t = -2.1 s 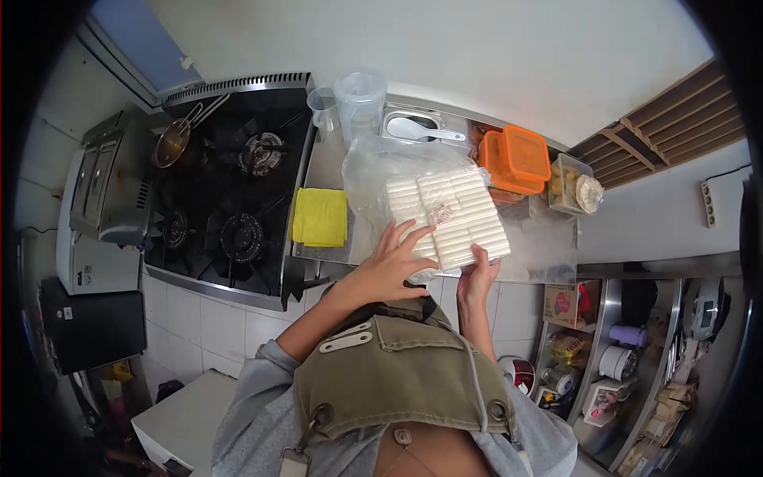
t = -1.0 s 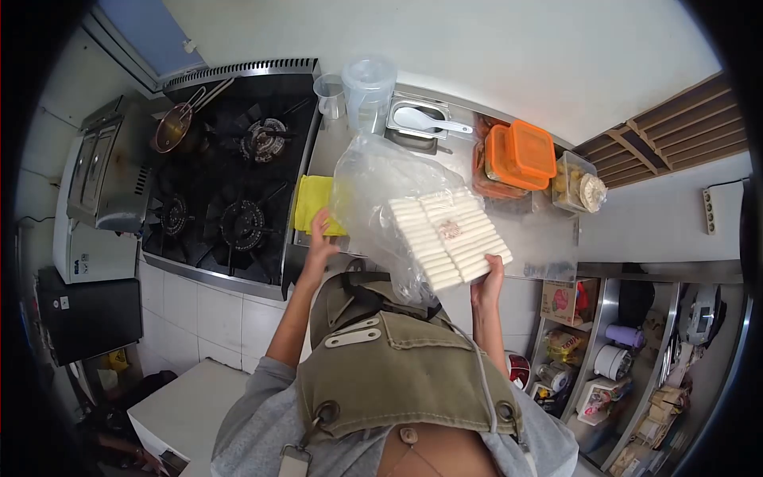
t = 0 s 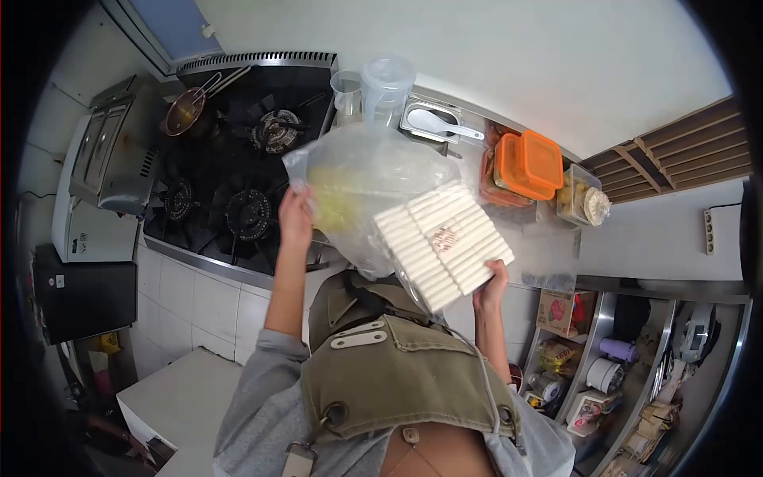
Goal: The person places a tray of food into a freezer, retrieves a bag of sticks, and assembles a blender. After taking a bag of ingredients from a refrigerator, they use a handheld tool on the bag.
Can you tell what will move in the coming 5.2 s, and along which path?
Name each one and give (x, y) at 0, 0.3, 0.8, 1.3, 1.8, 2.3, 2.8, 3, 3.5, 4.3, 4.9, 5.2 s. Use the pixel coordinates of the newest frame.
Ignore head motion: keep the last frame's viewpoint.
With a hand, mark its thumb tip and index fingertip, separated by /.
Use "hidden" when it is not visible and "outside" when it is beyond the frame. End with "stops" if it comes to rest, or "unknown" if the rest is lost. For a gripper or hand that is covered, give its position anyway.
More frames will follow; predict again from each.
pack of white sticks: (444, 246) (440, 265) (427, 258) (481, 244) (494, 236) (487, 227) stops
clear plastic bag: (364, 185) (322, 169) (215, 144) (181, 234) (177, 251) (194, 245) (203, 240) (209, 239) (203, 243) (202, 227) (319, 209) (315, 208)
left hand: (307, 189)/(307, 180) (251, 142)/(247, 133) (155, 152)/(149, 149) (124, 267)/(118, 265) (119, 301)/(118, 293) (124, 284)/(122, 273) (130, 268)/(127, 256) (132, 262)/(129, 250) (127, 273)/(121, 261) (151, 252)/(144, 238) (230, 222)/(221, 197) (252, 246)/(208, 199)
right hand: (489, 262)/(483, 246) (493, 264)/(483, 246) (477, 255)/(469, 240) (505, 261)/(504, 257) (510, 261)/(508, 251) (498, 256)/(493, 259) (496, 261)/(493, 269) (499, 259)/(514, 255) (486, 227)/(496, 225) (477, 228)/(483, 224) (415, 168)/(393, 157) (410, 169)/(408, 136)

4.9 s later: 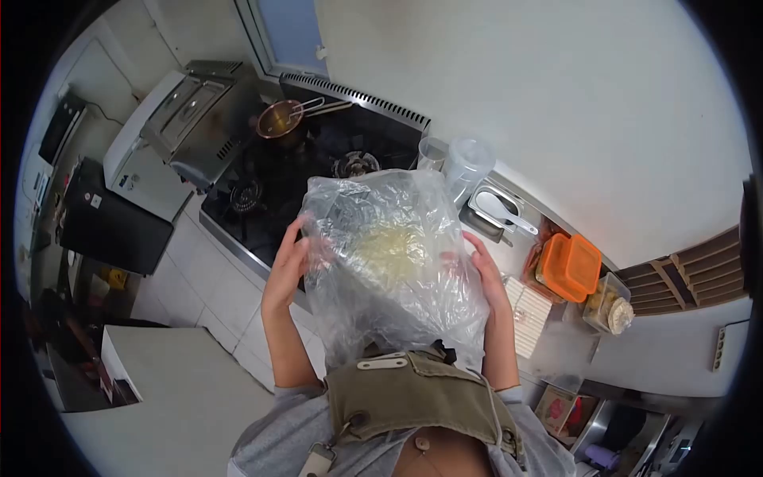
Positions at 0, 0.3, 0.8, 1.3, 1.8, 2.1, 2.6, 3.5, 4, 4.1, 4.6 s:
clear plastic bag: (391, 260) (389, 258) (437, 238) (477, 278) (463, 282) (455, 290) (441, 261) (419, 310) (440, 319) (420, 324) (318, 362)
left hand: (311, 242)/(307, 217) (324, 269)/(297, 214) (344, 231)/(346, 218) (395, 215)/(393, 195) (454, 282)/(467, 267) (440, 313)/(452, 309) (437, 277)/(428, 256) (430, 293)/(435, 288) (422, 292)/(418, 299) (406, 320)/(414, 310) (318, 348)/(337, 346)
right hand: (479, 251)/(461, 235) (474, 250)/(480, 222) (509, 269)/(518, 251) (541, 273)/(547, 274) (427, 336)/(429, 324) (430, 331)/(431, 322) (455, 253)/(466, 241) (418, 315)/(426, 301) (434, 338)/(456, 315) (407, 341)/(420, 325) (310, 358)/(317, 361)

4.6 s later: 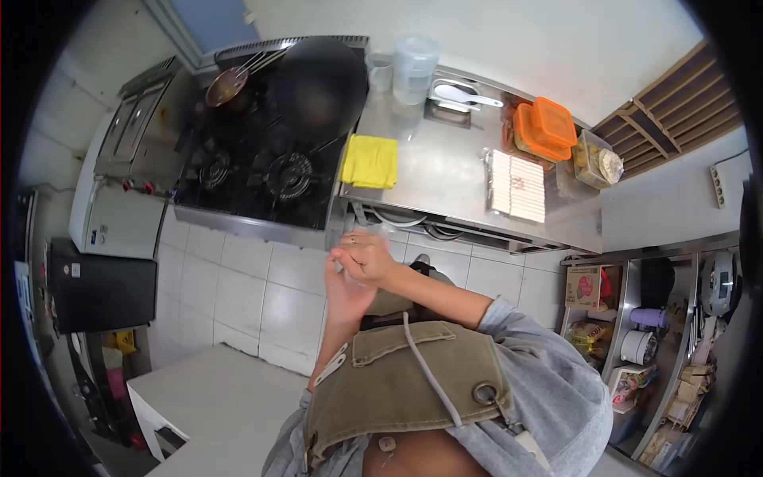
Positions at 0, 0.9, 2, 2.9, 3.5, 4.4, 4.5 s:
clear plastic bag: (342, 262) hidden (88, 306) (98, 349) (128, 412) hidden hidden
left hand: (337, 250)/(356, 239) (184, 364)/(183, 358) (88, 303)/(89, 300) (102, 352)/(102, 350) (122, 416)/(123, 413) (122, 405)/(125, 405) (120, 403)/(123, 402)
right hand: (332, 255)/(341, 260) (194, 396)/(191, 390) (84, 305)/(82, 299) (93, 353)/(96, 353) (130, 419)/(130, 415) (186, 467)/(180, 459) (174, 446)/(174, 439)

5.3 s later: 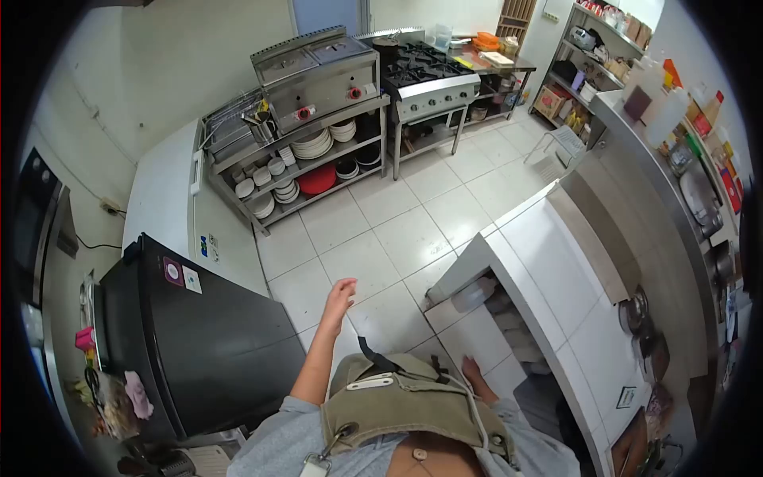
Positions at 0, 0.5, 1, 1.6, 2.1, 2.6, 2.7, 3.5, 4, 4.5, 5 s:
left hand: (358, 287)/(361, 284) (374, 181)/(381, 187) (419, 126)/(420, 135) (458, 105)/(459, 105) (471, 124)/(477, 121) (502, 138)/(507, 138) (504, 131)/(507, 131) (512, 103)/(509, 105) (547, 95)/(545, 92) (567, 120)/(568, 116) (568, 123)/(565, 115)
right hand: (461, 352)/(460, 353) (350, 187)/(345, 188) (405, 119)/(406, 123) (443, 99)/(445, 108) (460, 118)/(467, 129) (503, 121)/(506, 131) (504, 119)/(506, 126) (550, 129)/(548, 132) (576, 125)/(576, 127) (576, 124)/(577, 128) (581, 124)/(583, 126)

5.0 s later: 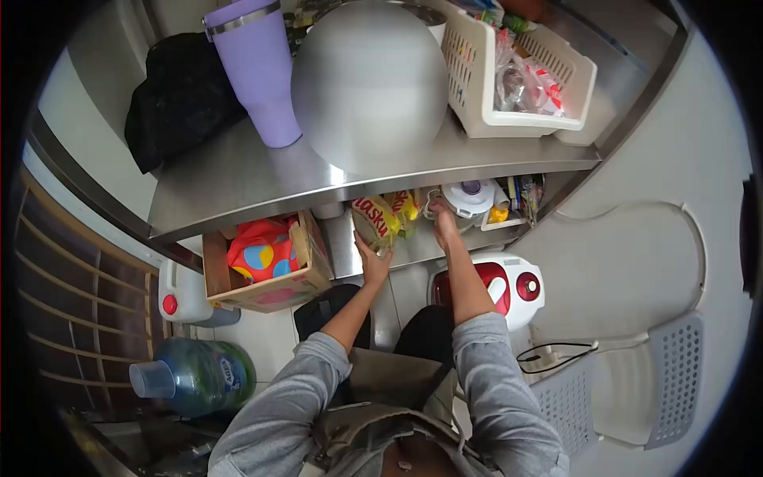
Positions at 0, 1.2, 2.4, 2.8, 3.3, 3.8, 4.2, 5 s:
glass blender jar with white lid: (466, 200) (446, 279) (599, 439) (599, 438) (599, 439) (593, 446) (616, 436) hidden
white blender base with yellow dial: hidden (456, 200) (470, 192) (462, 191) (483, 226) (504, 249) (689, 224) hidden
left hand: (390, 250)/(354, 232) (352, 279)/(336, 265) (453, 189)/(456, 167) (448, 179)/(450, 158) (450, 218)/(451, 206) (464, 234)/(461, 220) (507, 269)/(502, 250) unknown
right hand: (431, 205)/(432, 195) (472, 307)/(467, 321) (595, 468)/(578, 470) (593, 470)/(578, 468) (592, 473)/(578, 471) outside/(584, 473) (623, 459)/(606, 468) unknown

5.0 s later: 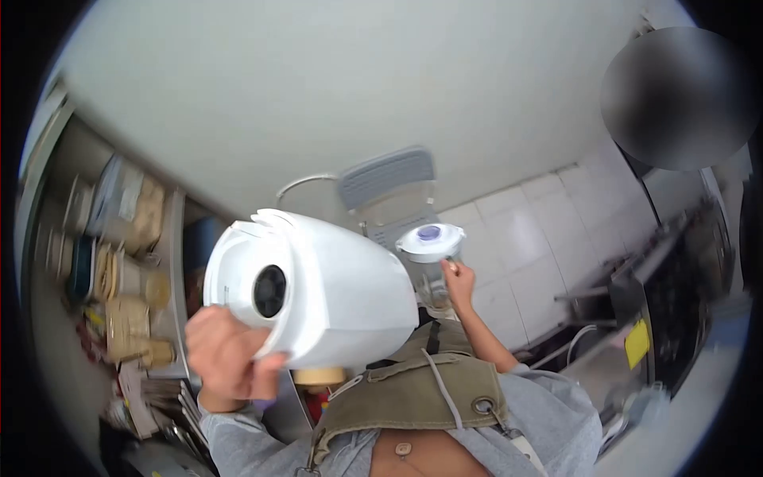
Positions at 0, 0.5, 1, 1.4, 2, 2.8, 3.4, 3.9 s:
glass blender jar with white lid: (432, 262) (567, 242) (651, 232) (668, 201) (688, 165) (651, 127) (620, 148) (549, 193)
white blender base with yellow dial: (312, 292) (584, 193) (662, 118) (683, 98) (686, 83) (700, 86) (724, 170) (703, 310)
left hand: (300, 353)/(272, 335) (625, 166)/(598, 149) (674, 100)/(660, 92) (682, 90)/(677, 84) (682, 79)/(678, 75) (699, 102)/(697, 101) (711, 171)/(714, 181) (671, 350)/(671, 352)
right hand: (443, 261)/(450, 278) (577, 255)/(574, 271) (656, 245)/(652, 253) (673, 211)/(669, 214) (693, 170)/(692, 174) (656, 126)/(656, 128) (623, 136)/(627, 139) (548, 174)/(557, 178)

